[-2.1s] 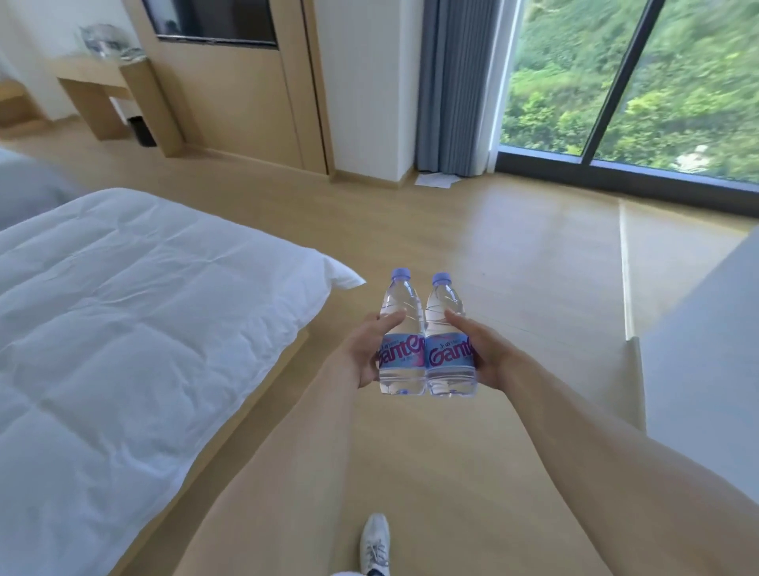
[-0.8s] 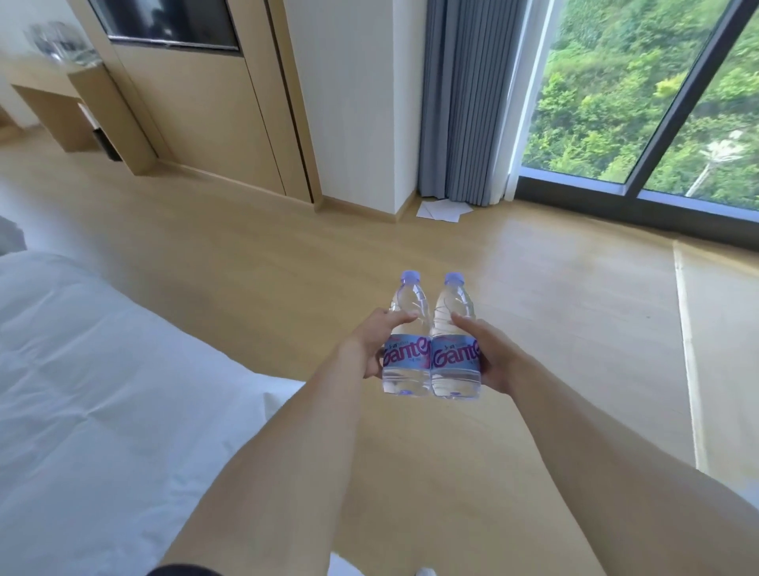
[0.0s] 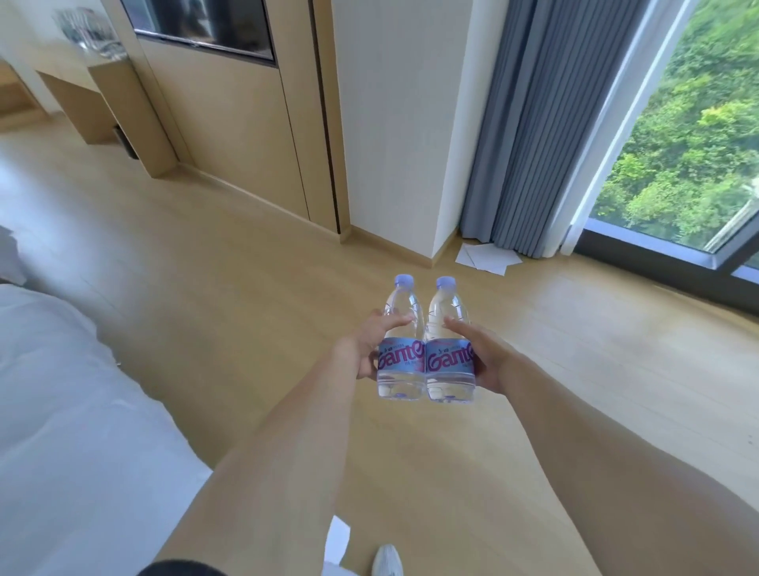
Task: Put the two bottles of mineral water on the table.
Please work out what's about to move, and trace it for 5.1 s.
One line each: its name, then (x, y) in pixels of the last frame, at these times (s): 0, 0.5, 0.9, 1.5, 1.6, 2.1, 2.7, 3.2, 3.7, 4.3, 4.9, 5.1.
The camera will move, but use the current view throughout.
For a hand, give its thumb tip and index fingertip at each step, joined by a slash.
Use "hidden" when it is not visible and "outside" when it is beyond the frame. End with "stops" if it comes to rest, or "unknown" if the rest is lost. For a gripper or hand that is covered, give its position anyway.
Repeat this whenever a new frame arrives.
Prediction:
purple-capped Ganten water bottle: (401, 342) (314, 251) (266, 198) (193, 174) (177, 167) (126, 137) (93, 107) (63, 102) (26, 86) (13, 72) (10, 63) (5, 55)
purple-capped Ganten water bottle: (448, 343) (351, 245) (296, 191) (219, 166) (204, 160) (155, 136) (116, 106) (87, 104) (50, 87) (35, 74) (31, 64) (26, 58)
left hand: (416, 319)/(404, 320) (322, 231)/(314, 236) (268, 180)/(261, 188) (190, 156)/(188, 167) (175, 150)/(172, 161) (123, 117)/(123, 132) (92, 92)/(87, 103) (62, 89)/(61, 99) (25, 72)/(25, 82) (12, 60)/(11, 69) (10, 52)/(11, 61) (6, 45)/(7, 53)
right hand: (439, 322)/(435, 332) (340, 228)/(343, 242) (284, 176)/(285, 191) (205, 153)/(210, 169) (189, 148)/(195, 163) (139, 125)/(146, 140) (103, 96)/(107, 110) (73, 94)/(82, 107) (37, 77)/(45, 89) (23, 63)/(31, 76) (20, 55)/(28, 66) (15, 49)/(23, 59)

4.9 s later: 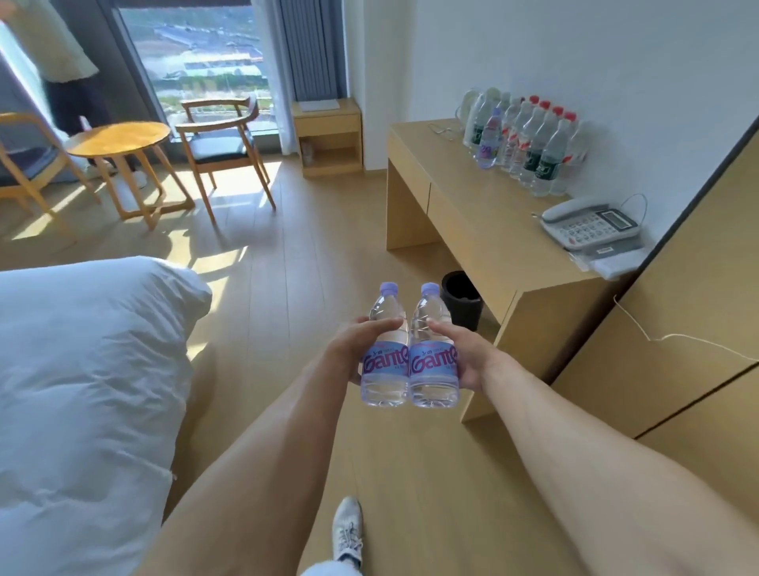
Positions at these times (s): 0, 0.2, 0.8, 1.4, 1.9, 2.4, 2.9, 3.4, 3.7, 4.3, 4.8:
purple-capped Ganten water bottle: (385, 349) (378, 279) (400, 187) (455, 146) (483, 135) (477, 123) (482, 126) (481, 119) (479, 115) (487, 114) (489, 114)
purple-capped Ganten water bottle: (433, 349) (422, 289) (430, 203) (477, 164) (503, 151) (491, 138) (495, 139) (494, 142) (491, 132) (491, 134) (498, 129)
left hand: (406, 324)/(388, 328) (400, 263)/(389, 271) (417, 183)/(409, 190) (469, 148)/(462, 155) (497, 146)/(498, 148) (482, 140)/(495, 140) (484, 149)/(497, 137) (490, 138)/(503, 127) (498, 128)/(503, 123) (508, 125)/(513, 119) (506, 126)/(515, 120)
right hand: (423, 324)/(419, 336) (415, 268)/(411, 283) (429, 187)/(425, 206) (479, 156)/(473, 169) (507, 148)/(507, 158) (491, 146)/(505, 148) (492, 155)/(510, 149) (489, 158)/(507, 149) (495, 146)/(512, 138) (495, 147)/(509, 142) (503, 143)/(517, 136)

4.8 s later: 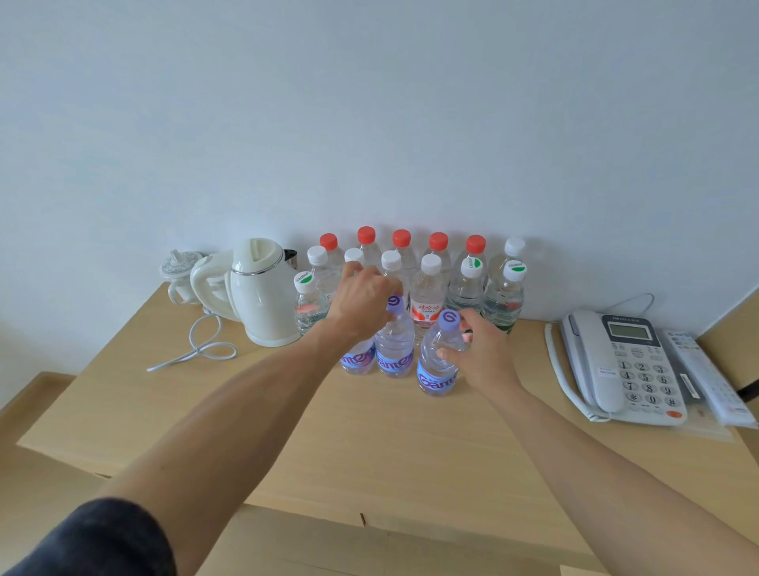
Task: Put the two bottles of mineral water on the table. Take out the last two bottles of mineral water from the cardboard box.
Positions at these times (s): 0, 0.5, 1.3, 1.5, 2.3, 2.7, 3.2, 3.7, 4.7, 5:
purple-capped Ganten water bottle: (440, 354) (434, 339) (436, 340) (436, 340) (451, 336) (451, 336) hidden hidden hidden hidden
left hand: (394, 313)/(395, 292) (396, 309)/(393, 289) (400, 291)/(387, 281) (388, 267)/(376, 269) (533, 244)/(520, 224) (723, 314)/(700, 290) outside unknown
right hand: (438, 352)/(448, 326) (433, 336)/(447, 314) (434, 339)/(453, 322) (435, 332)/(452, 315) (555, 281)/(573, 274) outside outside unknown

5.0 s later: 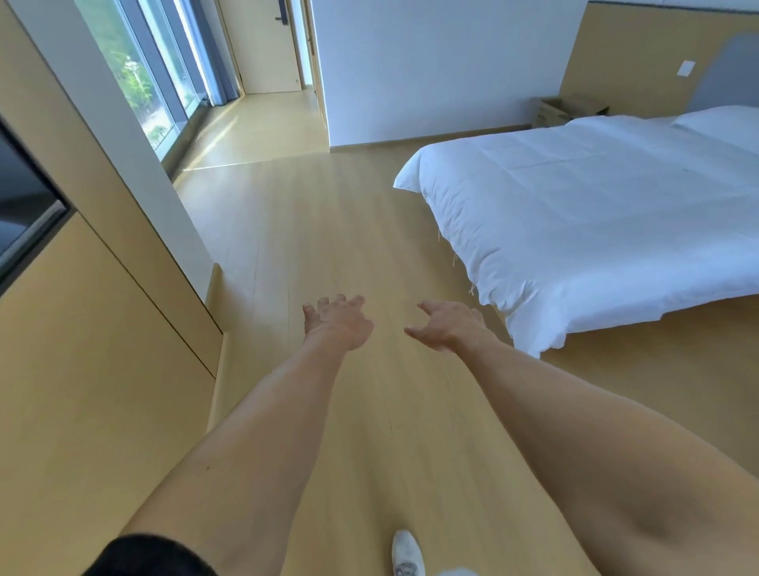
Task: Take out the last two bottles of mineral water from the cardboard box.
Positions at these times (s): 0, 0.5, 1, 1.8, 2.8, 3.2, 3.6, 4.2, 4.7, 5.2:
left hand: (369, 318)/(357, 301) (350, 224)/(341, 218) (331, 158)/(327, 156) (338, 112)/(335, 111) (350, 81)/(352, 80) (364, 74)/(368, 74) (384, 62)/(386, 63) (424, 57)/(428, 57) (452, 54)/(456, 54) (487, 47)/(491, 48)
right hand: (406, 324)/(421, 304) (375, 226)/(387, 218) (354, 159)/(366, 155) (354, 116)/(363, 115) (358, 83)/(366, 83) (374, 78)/(382, 79) (394, 68)/(401, 69) (430, 60)/(438, 60) (456, 55)/(464, 56) (492, 53)/(501, 54)

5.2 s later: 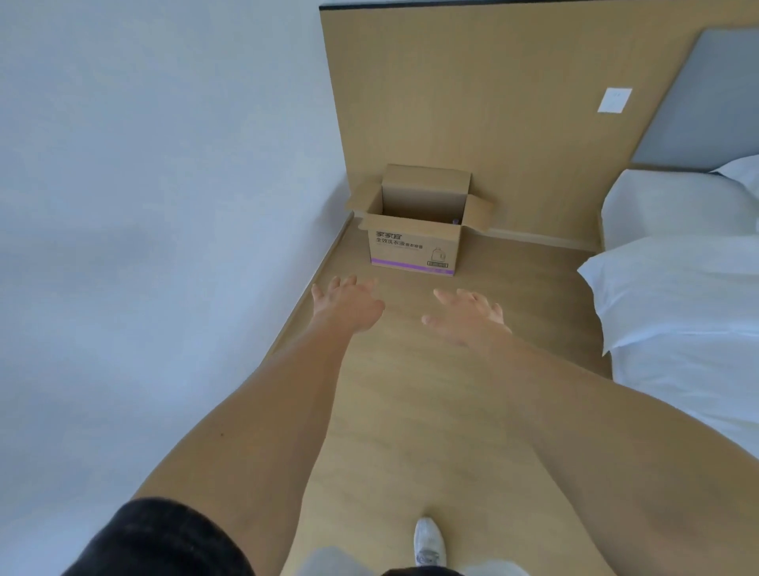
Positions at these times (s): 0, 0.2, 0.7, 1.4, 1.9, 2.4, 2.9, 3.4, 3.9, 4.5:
red-capped, red-label water bottle: hidden (429, 224) (429, 224) (429, 224) (429, 224) (429, 224) (429, 224) (428, 225) (426, 216) (425, 144)
purple-capped Ganten water bottle: hidden (452, 226) (452, 226) (452, 226) (452, 226) (452, 226) (452, 226) (448, 228) (439, 222) (440, 156)
left hand: (375, 299)/(371, 277) (384, 257)/(384, 240) (385, 181)/(388, 173) (407, 140)/(408, 137) (421, 147)/(421, 147) (420, 205)/(419, 202) (427, 235)/(424, 231) (430, 238)/(427, 234) (427, 229)/(424, 226) (429, 157)/(429, 158)
right hand: (425, 314)/(438, 289) (429, 270)/(441, 250) (412, 190)/(426, 181) (425, 146)/(438, 146) (430, 153)/(442, 159) (436, 203)/(448, 208) (443, 231)/(457, 234) (444, 234)/(455, 236) (436, 227)/(445, 227) (442, 156)/(447, 162)

